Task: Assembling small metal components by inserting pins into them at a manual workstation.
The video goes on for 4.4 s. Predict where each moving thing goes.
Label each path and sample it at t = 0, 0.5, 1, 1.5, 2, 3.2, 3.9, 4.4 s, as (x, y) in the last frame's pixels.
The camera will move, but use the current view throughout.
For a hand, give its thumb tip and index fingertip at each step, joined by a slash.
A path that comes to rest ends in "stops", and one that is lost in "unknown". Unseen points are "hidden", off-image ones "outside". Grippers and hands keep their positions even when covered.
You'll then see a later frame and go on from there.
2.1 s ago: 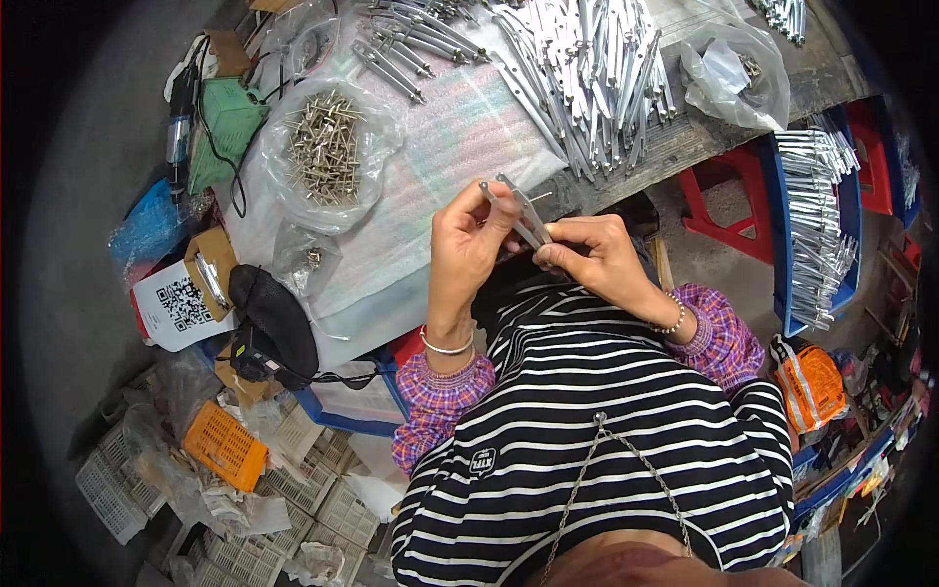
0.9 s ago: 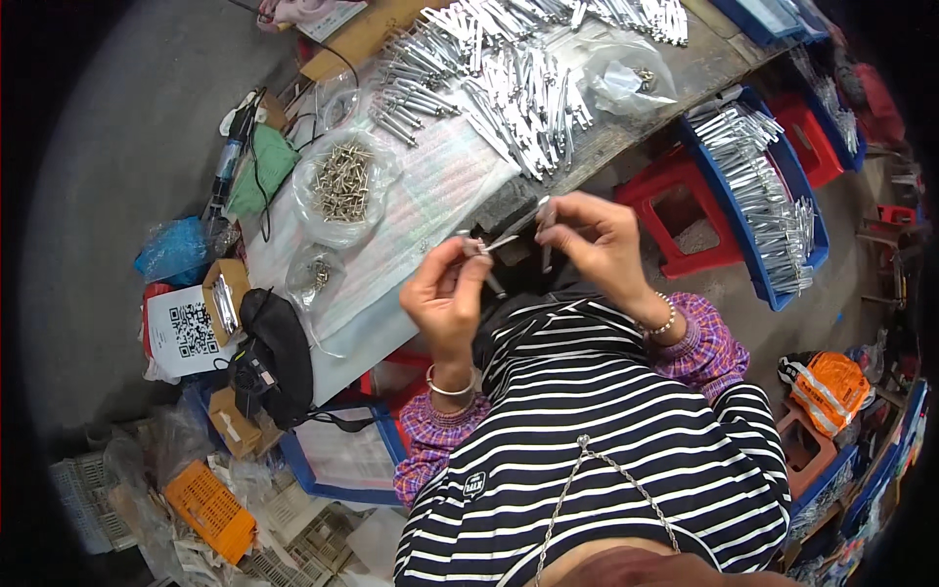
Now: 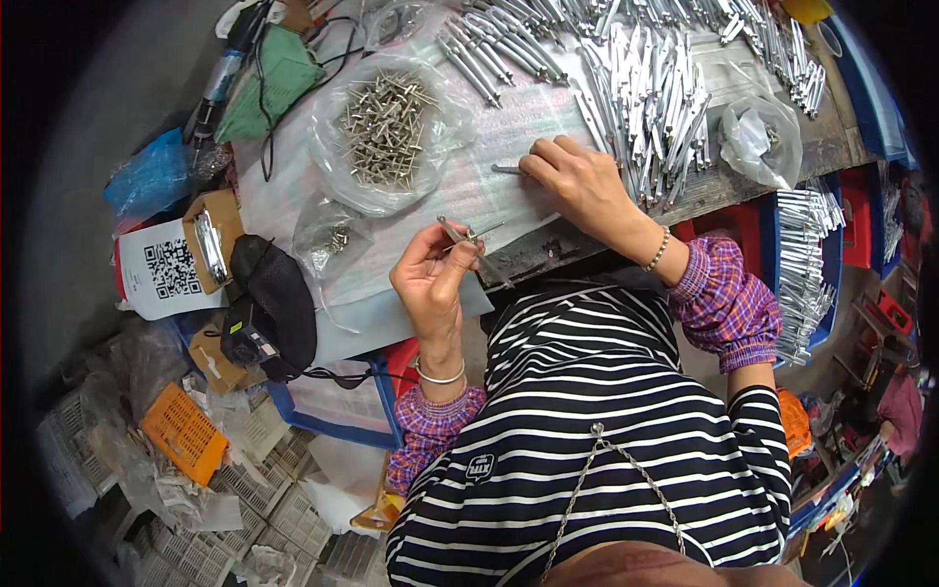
silver metal compass leg: (475, 252) (480, 245) (531, 242) (493, 236) (537, 246) (555, 258) (551, 262) (549, 264)
silver metal compass leg: (525, 172) (528, 172) (549, 171) stops
threaded pin with thumbwheel: (472, 238) (478, 231) (537, 230) (641, 199) (594, 242) (579, 249) stops
left hand: (469, 241)/(460, 226) (475, 235)/(466, 220) (532, 236)/(526, 213) (498, 226)/(493, 214) (534, 236)/(532, 222) (551, 255)/(551, 241) stops
right hand: (545, 176)/(533, 165) (551, 180)/(540, 162) (553, 242)/(548, 224) (649, 193)/(642, 199) (600, 229)/(583, 229) (584, 286)/(585, 260) stops

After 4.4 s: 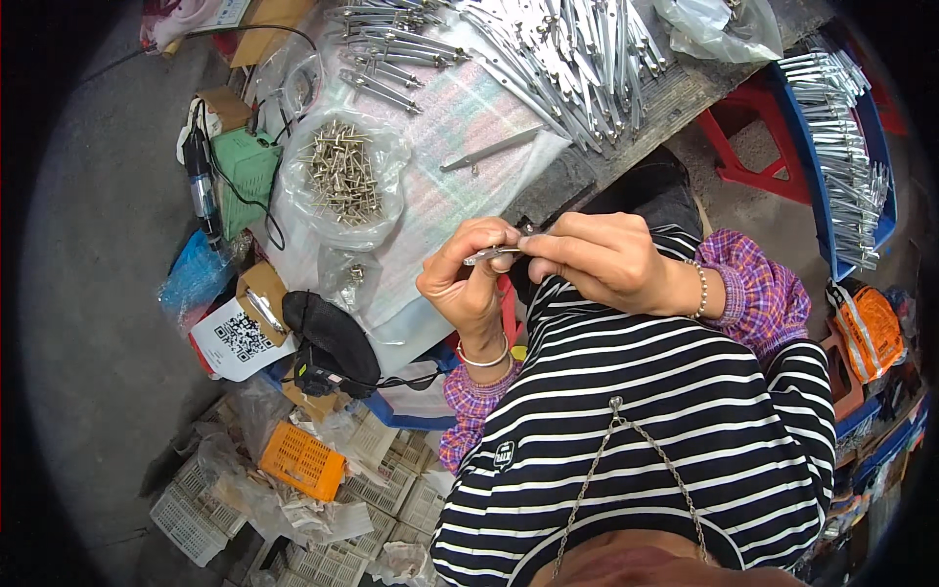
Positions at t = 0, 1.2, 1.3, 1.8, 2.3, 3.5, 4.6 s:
silver metal compass leg: (506, 251) (514, 244) (514, 241) (510, 243) (451, 206) (528, 237) (504, 237)
silver metal compass leg: (491, 150) (491, 150) (491, 150) (491, 150) (474, 152) (551, 187) (552, 187)
left hand: (504, 243)/(497, 238) (507, 238)/(503, 219) (512, 236)/(508, 217) (503, 232)/(492, 209) (466, 189)/(458, 185) (530, 214)/(529, 208) (524, 214)/(516, 204)
right hand: (542, 268)/(534, 243) (551, 249)/(539, 239) (540, 244)/(528, 233) (532, 232)/(525, 218) (502, 141)/(496, 137) (545, 205)/(551, 216) (558, 184)/(536, 203)

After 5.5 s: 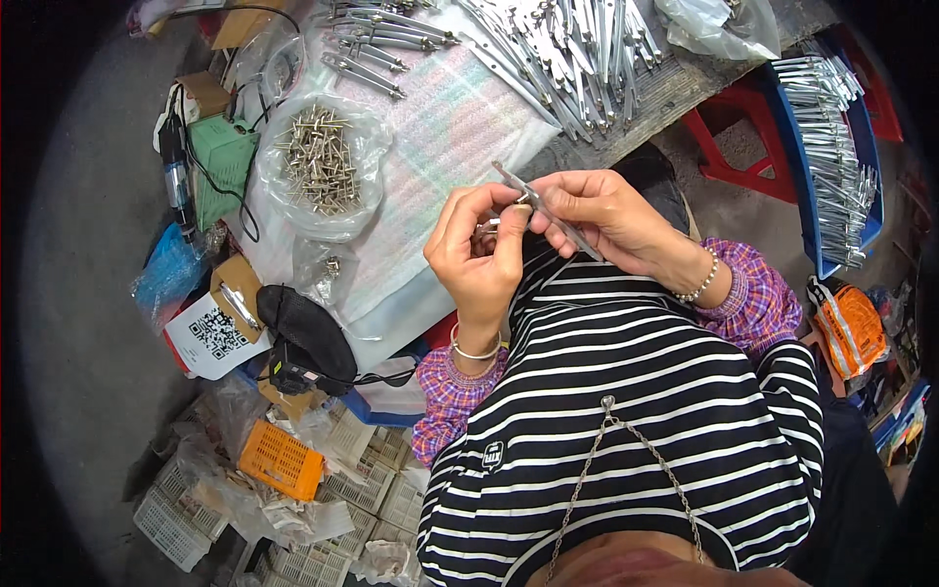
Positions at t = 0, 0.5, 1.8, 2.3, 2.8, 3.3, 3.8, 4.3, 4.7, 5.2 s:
silver metal compass leg: (489, 227) (482, 222) (514, 186) (511, 184) (505, 201) (535, 184) (528, 195) (527, 198) (534, 199) (515, 197)
silver metal compass leg: (547, 213) (548, 222) (579, 195) (578, 199) (562, 212) (590, 205) (587, 206) (581, 205) (584, 211) (591, 206)
threaded pin with thumbwheel: (524, 201) (530, 208) hidden hidden hidden (575, 183) (571, 189) (568, 190) stops
left hand: (515, 204)/(507, 198) (523, 207)/(507, 190) (535, 169)/(538, 156) (534, 179)/(533, 165) (529, 182)/(529, 180) (561, 184)/(556, 173) (562, 192)/(553, 178) (559, 191)/(556, 186) (558, 195)/(553, 183) (546, 196)/(542, 181)
right hand: (549, 191)/(524, 197) (547, 210)/(526, 204) (563, 187)/(548, 170) (563, 189)/(548, 170) (552, 196)/(536, 189) (586, 194)/(567, 181) (587, 194)/(568, 181) stops

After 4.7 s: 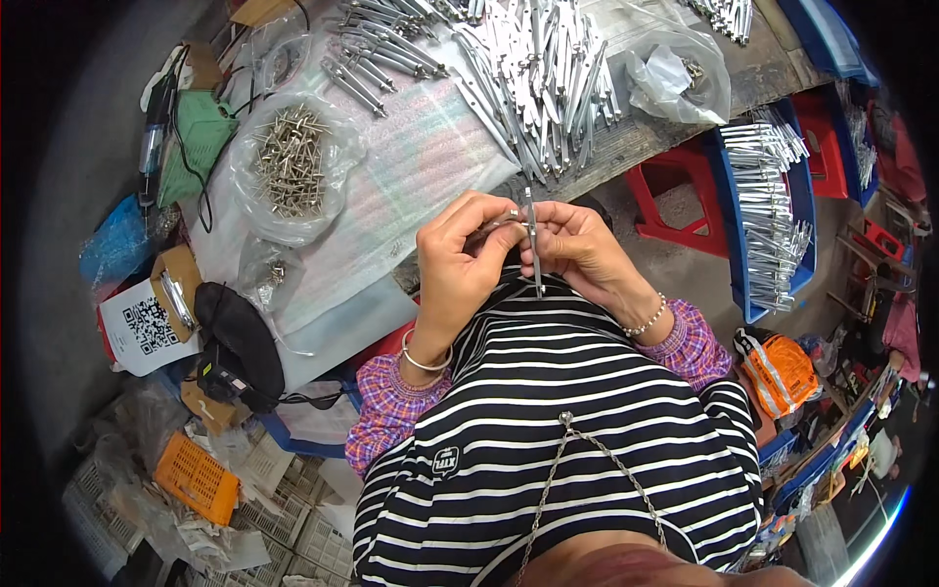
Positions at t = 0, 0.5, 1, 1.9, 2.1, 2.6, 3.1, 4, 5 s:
silver metal compass leg: (490, 227) (474, 223) (489, 231) (510, 238) (515, 236) (509, 217) (513, 223) stops
silver metal compass leg: (534, 244) (541, 239) (552, 232) (548, 231) (539, 236) (546, 223) (550, 223) (547, 221) (535, 221)
threaded pin with thumbwheel: (518, 225) (518, 226) (526, 219) (530, 224) (534, 226) (532, 207) (538, 215) (530, 220) (516, 215)
right hand: (536, 235)/(522, 219) (542, 234)/(527, 220) (554, 222)/(538, 206) (546, 226)/(540, 214) (538, 235)/(533, 220) (546, 213)/(536, 198) (541, 224)/(537, 206) stops

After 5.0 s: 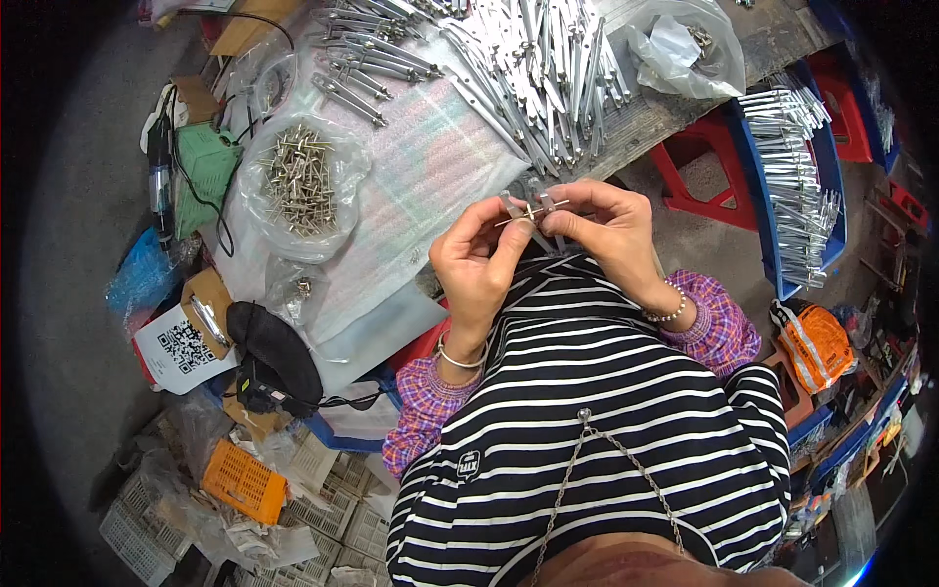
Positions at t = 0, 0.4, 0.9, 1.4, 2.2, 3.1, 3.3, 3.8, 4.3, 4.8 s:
silver metal compass leg: (528, 226) (528, 234) (525, 233) (526, 263) (502, 237) (490, 233) (508, 256) (509, 237) (498, 231) (510, 228)
silver metal compass leg: (550, 217) (543, 220) (540, 222) (562, 214) (521, 234) (505, 221) (538, 230) (538, 194) (510, 222) (523, 221)
threaded pin with thumbwheel: (530, 213) (531, 215) (526, 212) (535, 254) (510, 233) (491, 213) (511, 240) (518, 231) (499, 210) (512, 209)
left hand: (524, 224)/(517, 202) (523, 226)/(515, 203) (520, 223)/(509, 199) (526, 258)/(527, 236) (501, 245)/(487, 228) (482, 223)/(472, 205) (496, 245)/(492, 223) (503, 237)/(499, 218) (490, 219)/(480, 200) (504, 222)/(491, 197)
right hand: (551, 223)/(545, 198) (543, 229)/(540, 208) (539, 225)/(534, 211) (560, 181)/(577, 96) (526, 257)/(514, 234) (518, 247)/(507, 218) (534, 228)/(522, 205) (532, 175)/(512, 138) (521, 217)/(510, 194) (527, 228)/(523, 202)

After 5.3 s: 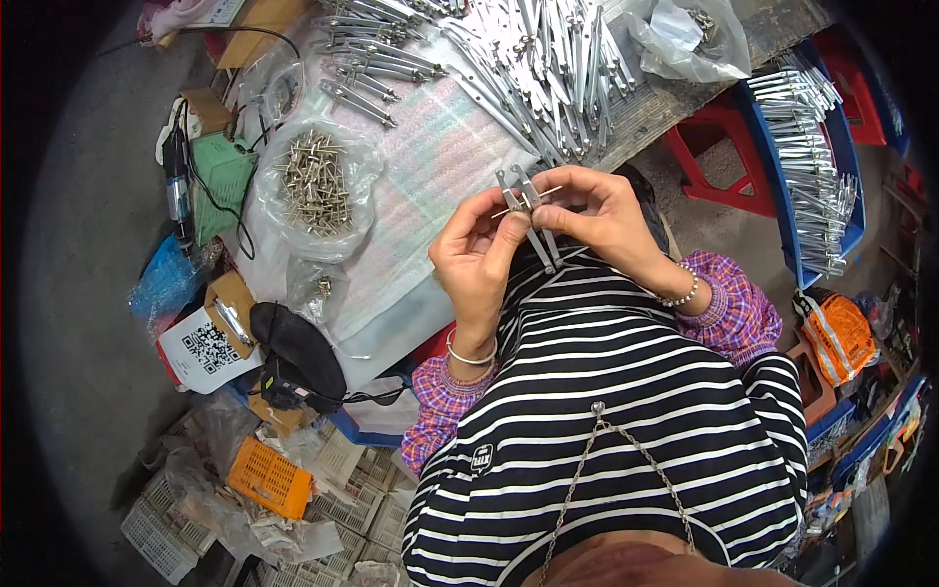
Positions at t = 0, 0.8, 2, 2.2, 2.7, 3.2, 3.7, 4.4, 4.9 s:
silver metal compass leg: (525, 223) (520, 217) (407, 253) (418, 249) (454, 240) (438, 243) (459, 237) (487, 244) (489, 246)
silver metal compass leg: (538, 216) (535, 210) (457, 165) (456, 166) (474, 167) stops
threaded pin with thumbwheel: (525, 201) (520, 196) (400, 239) (412, 233) (453, 236) (536, 173) (524, 197) (500, 239) hidden
left hand: (521, 216)/(506, 189) (513, 212)/(499, 185) (394, 249)/(385, 236) (406, 242)/(398, 227) (455, 241)/(446, 226) (429, 235)/(423, 225) (453, 229)/(448, 218) (483, 240)/(475, 227) (480, 239)/(474, 231)
right hand: (540, 217)/(532, 190) (540, 234)/(530, 208) (479, 165)/(458, 154) (479, 180)/(450, 160) (470, 238)/(460, 230) (552, 149)/(543, 151) (530, 203)/(524, 189) (517, 261)/(508, 235) (514, 268)/(506, 242)

